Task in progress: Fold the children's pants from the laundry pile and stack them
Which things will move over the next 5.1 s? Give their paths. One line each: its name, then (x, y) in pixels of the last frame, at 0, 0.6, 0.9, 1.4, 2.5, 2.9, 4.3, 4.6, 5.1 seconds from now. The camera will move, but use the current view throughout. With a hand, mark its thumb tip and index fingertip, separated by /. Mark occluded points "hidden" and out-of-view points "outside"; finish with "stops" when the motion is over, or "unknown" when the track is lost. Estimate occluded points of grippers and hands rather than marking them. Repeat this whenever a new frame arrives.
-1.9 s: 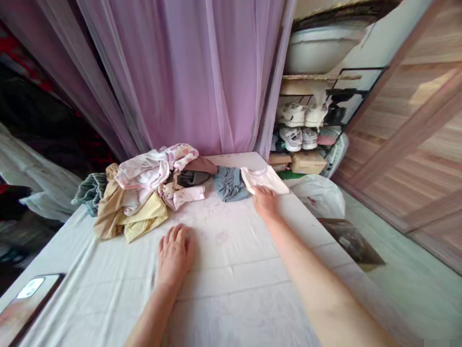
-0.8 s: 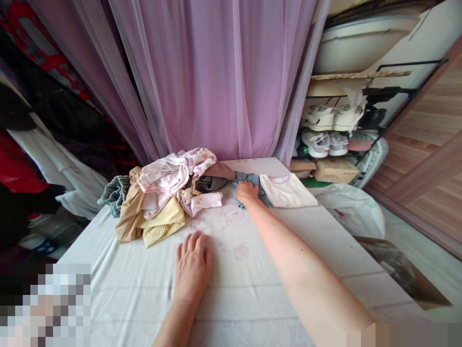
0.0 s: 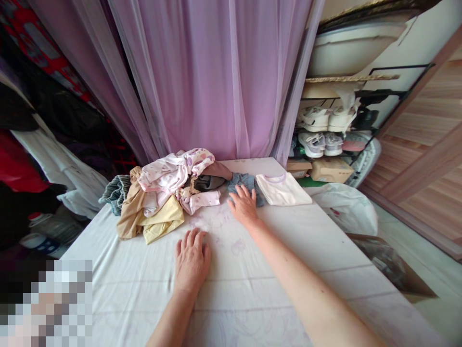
pale pink printed children's pants: (201, 200) (201, 200) (201, 200) (201, 200) (201, 200) (201, 200) (245, 248) stops
cream frilly scrunchie: hidden hidden hidden hidden hidden hidden (222, 209) (223, 207) (207, 193)
left hand: (203, 245)/(205, 234) (204, 241)/(204, 231) (205, 260)/(205, 244) (206, 278)/(207, 261) (207, 269)/(206, 264) (207, 269)/(206, 264) (236, 269)/(242, 273) (223, 224)/(225, 213) (214, 194)/(213, 170)
right hand: (229, 201)/(228, 195) (263, 253)/(254, 244) (265, 266)/(253, 260) (264, 255)/(258, 240) (274, 234)/(267, 226) (274, 232)/(266, 228) (270, 234)/(264, 227) (266, 238)/(259, 235) (267, 235)/(259, 236)

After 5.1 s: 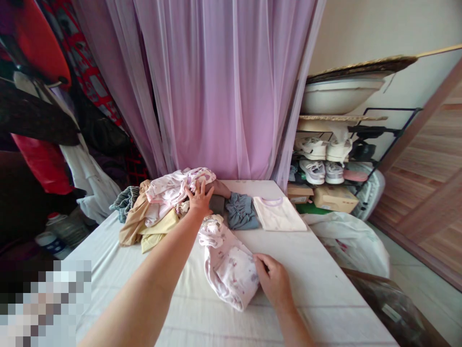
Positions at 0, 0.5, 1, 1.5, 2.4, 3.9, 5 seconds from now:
pale pink printed children's pants: (231, 267) (229, 266) (228, 265) (229, 266) (224, 262) (208, 262) (210, 282)
purple-patterned sun hat with brown brim: (195, 186) (192, 172) (184, 179) stops
cream frilly scrunchie: (204, 209) (193, 196) (201, 216) stops
left hand: (212, 210)/(213, 188) (184, 161)/(189, 158) (188, 203)/(192, 197) (195, 201)/(200, 202) (203, 246)/(202, 236) (185, 245)/(189, 240) (171, 322)/(168, 325)
right hand: (256, 257)/(249, 258) (257, 256)/(249, 258) (256, 256)/(250, 258) (256, 258)/(250, 254) (247, 266)/(244, 263) (307, 257)/(305, 253) (308, 267)/(305, 264)

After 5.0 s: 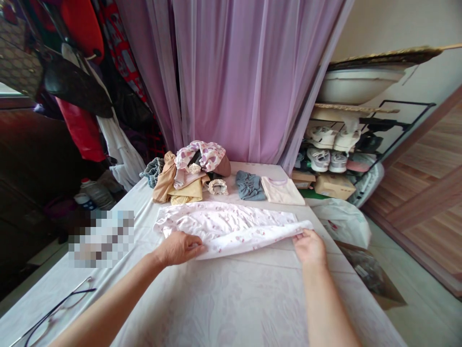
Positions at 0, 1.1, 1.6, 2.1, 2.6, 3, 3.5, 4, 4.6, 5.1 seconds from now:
pale pink printed children's pants: (227, 229) (217, 235) (217, 230) (216, 232) (218, 235) (217, 233) (215, 233) (218, 232) (219, 234) (217, 231)
left hand: (201, 248)/(197, 252) (171, 211)/(163, 217) (170, 200)/(166, 193) (196, 210)/(200, 207) (204, 217)/(200, 206) (187, 209)/(186, 205) (176, 197)/(172, 202) (170, 198)/(166, 199) (202, 218)/(203, 209) (210, 232)/(214, 225)
right hand: (302, 228)/(300, 226) (291, 218)/(296, 223) (298, 210)/(303, 207) (267, 206)/(268, 196) (235, 217)/(234, 207) (266, 218)/(266, 209) (265, 219)/(266, 209) (266, 218)/(266, 210) (263, 214)/(263, 208) (205, 198)/(208, 199)

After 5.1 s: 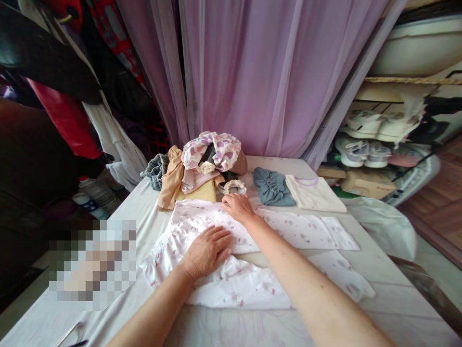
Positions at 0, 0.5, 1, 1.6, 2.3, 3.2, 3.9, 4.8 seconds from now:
pale pink printed children's pants: (238, 246) (238, 247) (237, 244) (228, 244) (229, 244) (231, 244) (227, 242) (223, 241)
left hand: (230, 251)/(234, 238) (232, 259)/(239, 243) (232, 258)/(240, 246) (272, 246)/(273, 248) (279, 257)/(282, 242) (316, 243)/(310, 241) (272, 226)/(270, 214) (264, 225)/(256, 207)
right hand: (220, 203)/(223, 203) (227, 200)/(230, 202) (248, 201)/(252, 204) (251, 205)/(254, 206) (279, 206)/(282, 210) (307, 207)/(311, 212) (328, 211)/(331, 213) (317, 222)/(310, 213)

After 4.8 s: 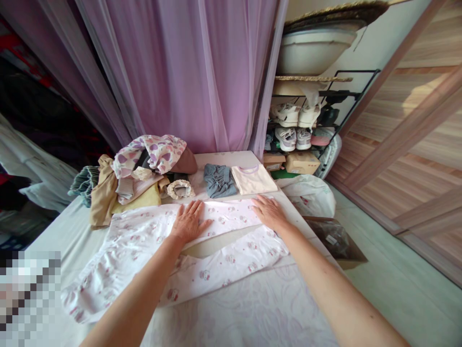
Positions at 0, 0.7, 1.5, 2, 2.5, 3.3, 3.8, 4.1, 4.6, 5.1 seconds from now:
pale pink printed children's pants: (170, 246) (168, 247) (167, 243) (166, 243) (166, 242) (190, 244) (182, 252) (183, 259) (191, 254) (190, 254)
left hand: (209, 220)/(204, 204) (210, 221)/(206, 206) (210, 221)/(207, 206) (210, 220)/(209, 207) (210, 220)/(207, 206) (185, 227)/(187, 220) (140, 307)/(140, 296) (120, 321)/(127, 319) (109, 320)/(131, 297) (72, 287)/(85, 277)
right hand: (255, 206)/(252, 200) (255, 198)/(256, 198) (224, 216)/(222, 204) (232, 200)/(234, 201) (225, 215)/(225, 203) (271, 231)/(273, 228) (279, 242)/(279, 237) (286, 252)/(281, 241) (296, 253)/(287, 243) (302, 249)/(295, 241)

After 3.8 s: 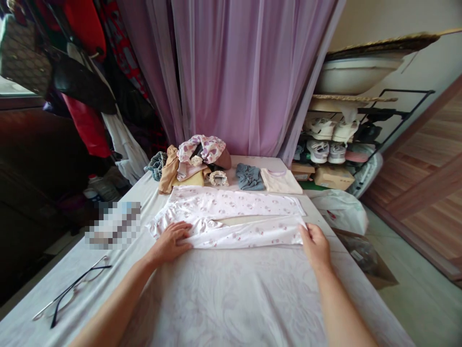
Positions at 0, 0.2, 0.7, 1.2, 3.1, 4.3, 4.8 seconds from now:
pale pink printed children's pants: (220, 218) (222, 221) (227, 220) (228, 219) (230, 216) stops
left hand: (190, 245)/(189, 240) (179, 247)/(183, 248) (173, 245)/(184, 237) (157, 218)/(159, 218) (179, 201)/(176, 193) (170, 220)/(174, 216) (169, 219)/(172, 216)
right hand: (299, 226)/(299, 226) (305, 232)/(302, 227) (314, 237)/(307, 231) (319, 234)/(314, 230) unknown

